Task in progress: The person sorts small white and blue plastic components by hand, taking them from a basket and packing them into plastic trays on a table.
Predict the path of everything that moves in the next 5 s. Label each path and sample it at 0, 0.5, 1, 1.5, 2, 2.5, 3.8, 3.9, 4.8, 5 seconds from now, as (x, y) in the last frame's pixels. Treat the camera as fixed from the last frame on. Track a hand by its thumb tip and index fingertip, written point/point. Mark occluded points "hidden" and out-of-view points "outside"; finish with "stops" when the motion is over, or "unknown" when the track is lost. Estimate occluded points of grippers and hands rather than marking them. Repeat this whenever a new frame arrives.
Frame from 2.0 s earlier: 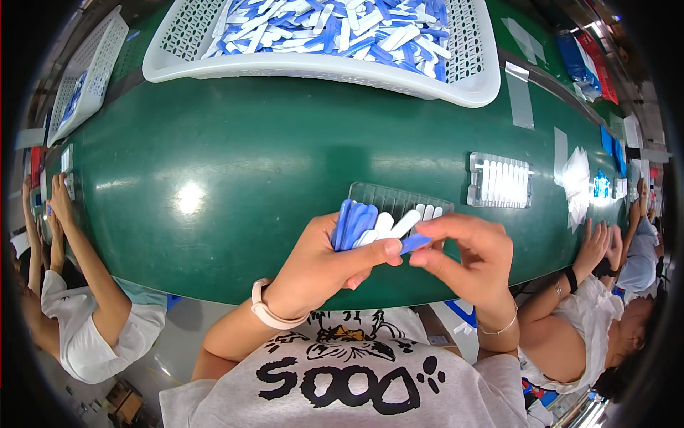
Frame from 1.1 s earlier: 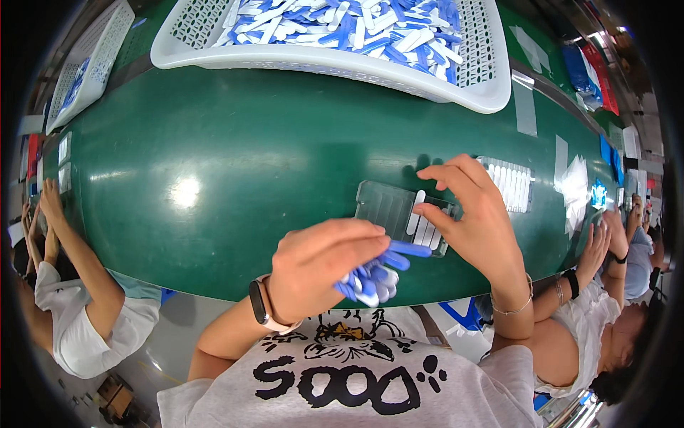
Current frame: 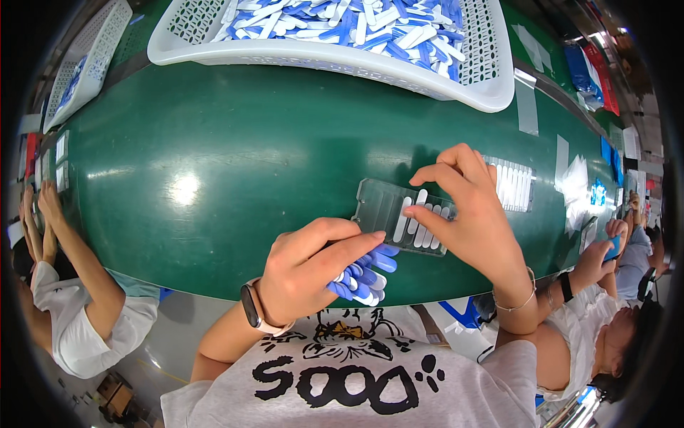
bunch of blue and white plastic sticks: (363, 278) (372, 302) (363, 311) (368, 305) (369, 305) (365, 306) (315, 215) (308, 207) (309, 205) (304, 202)
blue and white plastic stick: hidden (388, 275) (399, 216) (393, 219) (395, 219) (395, 219) hidden hidden hidden hidden
blue and white plastic stick: hidden hidden hidden hidden hidden hidden (388, 202) (382, 212) (367, 214) (370, 214)
left hand: (363, 263)/(378, 235) (360, 280)/(370, 264) (366, 267)/(356, 270) (373, 263)/(366, 265) (372, 263)/(366, 264) (377, 285)/(379, 267) (334, 219)/(344, 205) (323, 211)/(328, 202) (323, 207)/(327, 200) (319, 206)/(324, 193)
right hand: (420, 209)/(421, 189) (412, 271)/(409, 254) (421, 209)/(419, 193) (412, 213)/(408, 190) (409, 221)/(406, 188) (401, 281)/(412, 295) (407, 204)/(410, 196) (401, 208)/(404, 202) (383, 266)/(390, 227) (373, 275)/(373, 211)

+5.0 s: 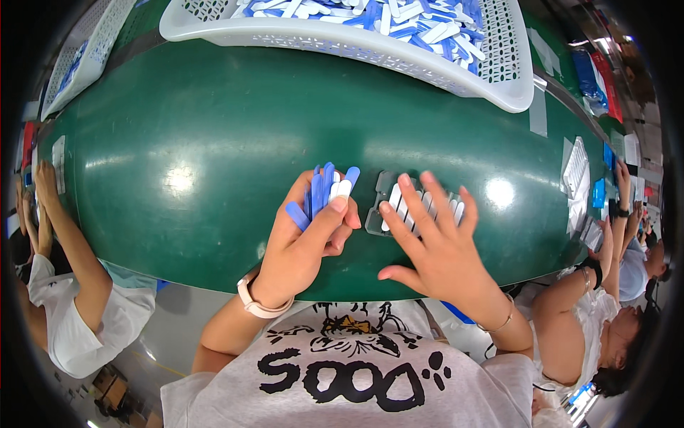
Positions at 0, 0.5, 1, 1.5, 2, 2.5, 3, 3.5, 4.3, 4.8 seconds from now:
bunch of blue and white plastic sticks: (324, 193) (316, 198) (307, 197) (346, 215) (379, 237) (356, 208) (361, 209) (349, 198) (370, 216) (359, 195)
clear slotted plastic tray: (417, 207) (473, 226) (513, 242) stops
clear slotted plastic tray: hidden (594, 173) (570, 171) (421, 199) (405, 205) stops
blue and white plastic stick: hidden hidden hidden hidden (408, 240) (424, 210) (414, 214) (436, 198) (439, 203) (439, 203)
left hand: (341, 197)/(343, 184) (331, 198)/(330, 185) (323, 199)/(324, 187) (368, 220)/(363, 210) (403, 250)/(404, 231) (383, 212)/(382, 205) (392, 210)/(386, 197) (378, 198)/(370, 193) (398, 223)/(391, 208) (380, 207)/(379, 189)
right hand: (387, 269)/(391, 204) (453, 251)/(457, 207) (570, 191)/(568, 156) (421, 230)/(419, 166) (423, 235)/(422, 229) (446, 204)/(448, 195) (437, 218)/(427, 200) (448, 232)/(451, 224) (432, 242)/(444, 231) (449, 223)/(453, 216)

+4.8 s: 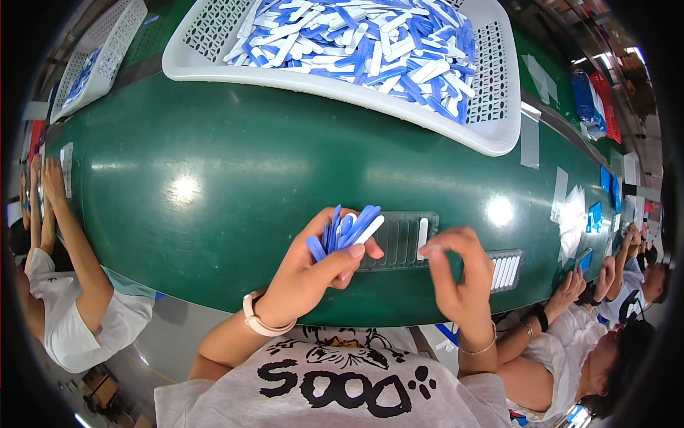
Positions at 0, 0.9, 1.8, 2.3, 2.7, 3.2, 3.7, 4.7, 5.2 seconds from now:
blue and white plastic stick: (369, 230) (394, 247) (409, 239) (409, 239) (409, 239) (409, 239) (409, 239) hidden hidden
blue and white plastic stick: hidden hidden (394, 265) (436, 235) (401, 236) (392, 243) (392, 243) hidden hidden
blue and white plastic stick: hidden hidden (373, 269) (373, 263) (370, 261) (364, 278) (427, 240) (391, 241) (384, 246)
left hand: (362, 244)/(364, 226) (369, 254)/(372, 236) (361, 243)/(359, 226) (355, 239)/(346, 223) (351, 235)/(345, 219) (363, 242)/(362, 225) (363, 248)/(364, 231) (372, 255)/(374, 238) (371, 259)/(377, 240)
right hand: (430, 257)/(432, 252) (388, 255)/(391, 245) (406, 281)/(412, 274) (428, 232)/(427, 225) (412, 235)/(409, 206) (394, 289)/(388, 280) (424, 250)/(422, 248) (401, 230)/(395, 212) (405, 245)/(409, 236)

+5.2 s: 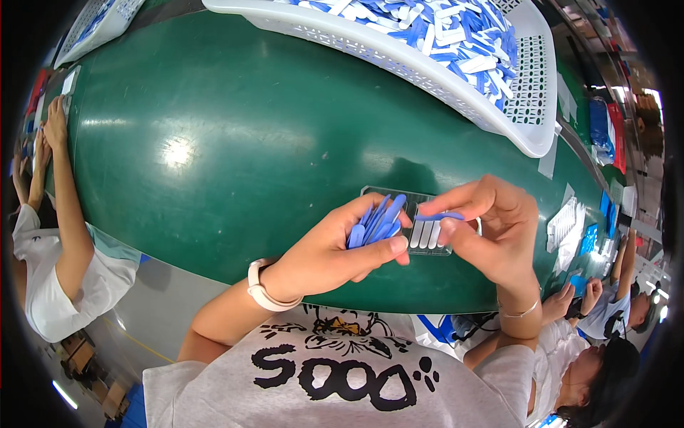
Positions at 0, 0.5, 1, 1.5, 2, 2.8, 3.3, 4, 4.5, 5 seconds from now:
bunch of blue and white plastic sticks: (376, 221) (373, 214) (380, 217) (382, 222) (353, 200) (340, 220) (290, 197) (320, 215) (292, 186) (295, 187)
blue and white plastic stick: (439, 216) (449, 202) (409, 220) (410, 228) hidden hidden hidden hidden hidden hidden
blue and white plastic stick: hidden hidden hidden hidden hidden hidden hidden (353, 208) (363, 223) (367, 220)
left hand: (401, 240)/(404, 222) (386, 227)/(401, 206) (392, 232)/(407, 210) (391, 238)/(408, 221) (367, 203)/(377, 201) (351, 232)/(358, 214) (295, 201)/(310, 183) (340, 225)/(338, 225) (305, 182)/(316, 200) unknown
right hand: (440, 229)/(447, 221) (433, 201)/(432, 193) (421, 207)/(426, 202) (426, 206)/(428, 185) (429, 230)/(435, 225) (388, 237)/(380, 207) (397, 213)/(398, 205) (378, 202)/(369, 188) (380, 209)/(384, 201) (387, 216)/(393, 192)

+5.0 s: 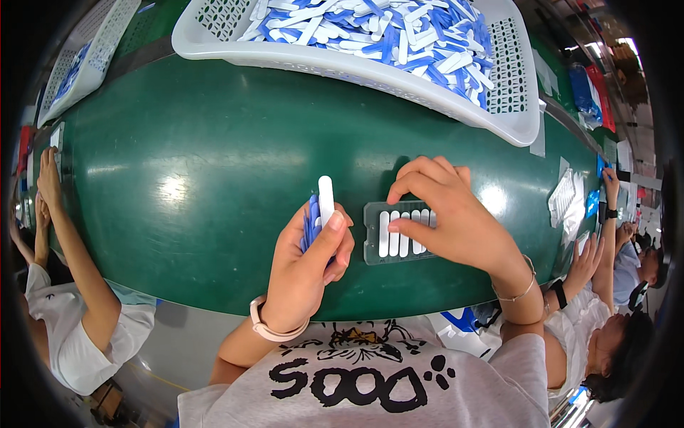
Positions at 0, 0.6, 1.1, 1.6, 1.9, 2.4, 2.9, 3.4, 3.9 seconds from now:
bunch of blue and white plastic sticks: (311, 215) (315, 216) (306, 221) (316, 218) (316, 224) (342, 236) (385, 281) (367, 257) (383, 270)
clear slotted plastic tray: (409, 231) (408, 231) (430, 246) (498, 248) stops
clear slotted plastic tray: hidden hidden (575, 201) (563, 205) (562, 207) (446, 222) (428, 233) stops
blue and white plastic stick: hidden hidden hidden hidden hidden hidden (417, 276) (463, 251) (464, 235)
right hand: (402, 226)/(404, 203) (410, 226)/(414, 207) (424, 276)/(432, 214) (570, 202)/(559, 174) (568, 214)/(556, 180) (440, 250)/(443, 186) (425, 286)/(435, 276) (467, 259)/(475, 260) (442, 262)/(454, 234)

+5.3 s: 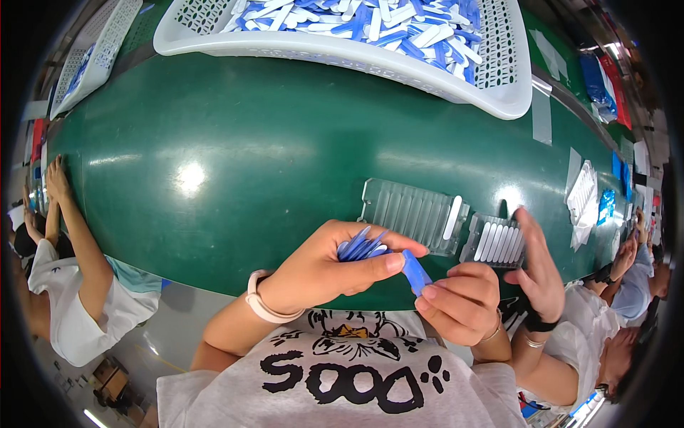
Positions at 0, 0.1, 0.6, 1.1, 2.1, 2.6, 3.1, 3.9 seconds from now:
bunch of blue and white plastic sticks: (361, 247) (356, 244) (332, 225) (330, 225) (363, 230) (366, 242) (375, 251) (358, 228)
blue and white plastic stick: (417, 273) (413, 274) (469, 210) (431, 221) (423, 222) stops
blue and white plastic stick: hidden hidden (390, 240) (386, 240) (463, 196) (437, 224) stops
blue and white plastic stick: hidden hidden hidden hidden hidden hidden (398, 252) (450, 191)
left hand: (400, 261)/(413, 257) (392, 262)/(404, 259) (371, 224)/(376, 217) (367, 222)/(372, 213) (376, 238)/(400, 206) (372, 263)/(387, 207) (383, 261)/(408, 208) (385, 233)/(386, 234)
right hand: (417, 297)/(421, 304) (416, 296)/(419, 303) (473, 211)/(465, 204) (445, 223)/(450, 202) (460, 203)/(464, 200) (453, 219)/(453, 181) (449, 223)/(453, 189) (469, 200)/(471, 190)

